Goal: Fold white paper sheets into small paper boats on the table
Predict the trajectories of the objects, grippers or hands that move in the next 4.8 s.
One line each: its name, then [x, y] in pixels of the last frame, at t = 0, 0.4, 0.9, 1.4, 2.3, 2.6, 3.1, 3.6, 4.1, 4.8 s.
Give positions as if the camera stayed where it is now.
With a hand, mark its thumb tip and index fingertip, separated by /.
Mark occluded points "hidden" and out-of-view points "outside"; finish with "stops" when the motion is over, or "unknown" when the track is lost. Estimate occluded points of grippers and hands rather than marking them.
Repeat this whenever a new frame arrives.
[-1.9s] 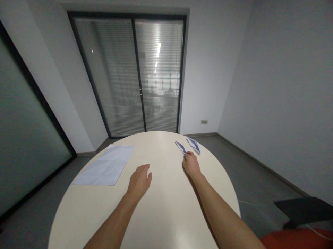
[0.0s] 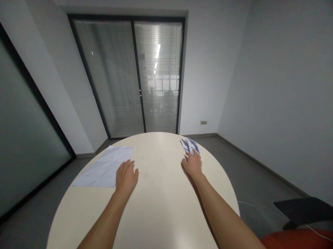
white paper sheet: [106, 166] [108, 165] [108, 165] [108, 165] [135, 160] [149, 166] [155, 178] [165, 186] [161, 201] [161, 194]
left hand: [135, 169]/[134, 162] [123, 169]/[120, 166] [117, 165]/[116, 169] [117, 166]/[117, 169] [146, 168]/[148, 168] [161, 179]/[162, 182] [161, 183]/[157, 169] [162, 183]/[165, 177] [154, 177]/[156, 168] [151, 173]/[150, 165]
right hand: [185, 159]/[186, 154] [174, 163]/[171, 160] [173, 166]/[169, 162] [173, 166]/[169, 163] [173, 159]/[173, 152] [171, 160]/[171, 153] [169, 170]/[165, 164] [164, 175]/[163, 163] [160, 193]/[153, 177] [160, 185]/[159, 166]

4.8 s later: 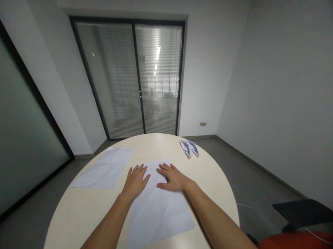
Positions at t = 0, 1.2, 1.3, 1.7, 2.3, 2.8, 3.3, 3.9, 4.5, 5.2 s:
white paper sheet: [157, 196] [158, 174] [158, 172] [156, 167] [153, 165] stops
left hand: [148, 175]/[147, 168] [155, 181]/[155, 172] [159, 188]/[160, 175] [159, 186]/[156, 171] [157, 187]/[156, 174] [155, 183]/[156, 176] [149, 176]/[151, 177] [143, 168]/[144, 168] [141, 165]/[139, 170] [137, 162]/[134, 161]
right hand: [157, 187]/[156, 168] [159, 178]/[158, 167] [160, 176]/[160, 166] [160, 176]/[157, 170] [159, 186]/[157, 172] [159, 186]/[156, 174] [160, 178]/[159, 173] [168, 164]/[168, 168] [170, 161]/[170, 164] [170, 163]/[170, 155]

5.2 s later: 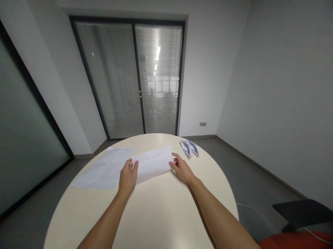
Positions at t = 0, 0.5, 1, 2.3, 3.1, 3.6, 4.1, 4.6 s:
white paper sheet: [153, 164] [152, 166] [154, 171] [157, 178] [157, 178] [158, 178] [156, 176] [157, 171]
left hand: [137, 161]/[135, 160] [137, 166]/[132, 159] [142, 170]/[141, 160] [154, 179]/[149, 168] [155, 180]/[154, 170] [151, 177]/[149, 168] [148, 175]/[146, 167] [153, 180]/[153, 170]
right hand: [171, 162]/[171, 154] [170, 166]/[170, 153] [169, 168]/[168, 156] [161, 173]/[165, 162] [160, 173]/[164, 162] [167, 169]/[169, 160] [162, 176]/[159, 168] [165, 172]/[162, 166]

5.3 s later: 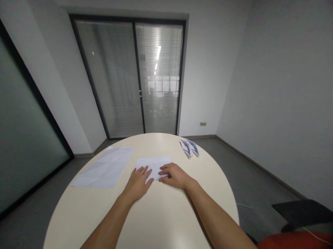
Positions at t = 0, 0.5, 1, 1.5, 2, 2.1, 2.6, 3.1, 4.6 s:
left hand: [152, 179]/[152, 170] [150, 176]/[153, 172] [151, 177]/[153, 178] [151, 176]/[152, 177] [150, 177]/[153, 172] [150, 177]/[154, 169] [152, 177]/[156, 173] [154, 179]/[158, 175] [158, 186]/[161, 177]
right hand: [160, 181]/[158, 175] [161, 176]/[158, 174] [163, 173]/[160, 169] [166, 169]/[164, 162] [168, 169]/[165, 160] [168, 169]/[165, 160] [163, 173]/[158, 167] [161, 174]/[159, 167] [164, 173]/[164, 165]

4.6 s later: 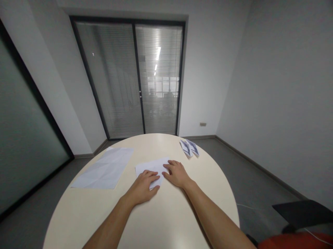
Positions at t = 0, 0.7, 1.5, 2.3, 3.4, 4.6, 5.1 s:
white paper sheet: [155, 172] [154, 171] [154, 171] [154, 169] [155, 171] [154, 172] [159, 178]
left hand: [158, 187]/[161, 177] [157, 186]/[161, 177] [157, 185]/[161, 177] [155, 178]/[156, 178] [152, 177]/[150, 165] [154, 178]/[153, 171] [153, 183]/[159, 175]
right hand: [164, 173]/[164, 165] [161, 178]/[162, 166] [162, 176]/[161, 168] [163, 174]/[162, 166] [161, 181]/[162, 166] [161, 177]/[164, 180] [162, 175]/[157, 171]

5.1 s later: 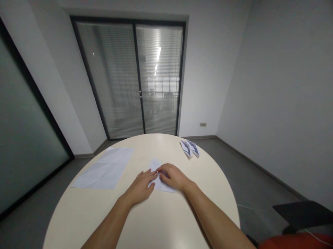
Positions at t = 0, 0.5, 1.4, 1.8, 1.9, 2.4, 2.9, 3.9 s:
white paper sheet: [159, 178] [166, 188] [160, 188] [158, 189] [158, 188] [158, 186] [157, 185] [154, 183]
left hand: [153, 183]/[159, 176] [153, 186]/[164, 180] [155, 180]/[157, 175] [154, 181]/[158, 175] [154, 181]/[159, 175] [158, 182]/[159, 175] [155, 179]/[153, 171] [152, 176]/[154, 174]
right hand: [162, 176]/[157, 172] [163, 174]/[157, 170] [165, 174]/[162, 169] [164, 174]/[162, 172] [162, 175]/[160, 172] [165, 173]/[164, 172] [164, 174]/[162, 170] [158, 194]/[156, 172]

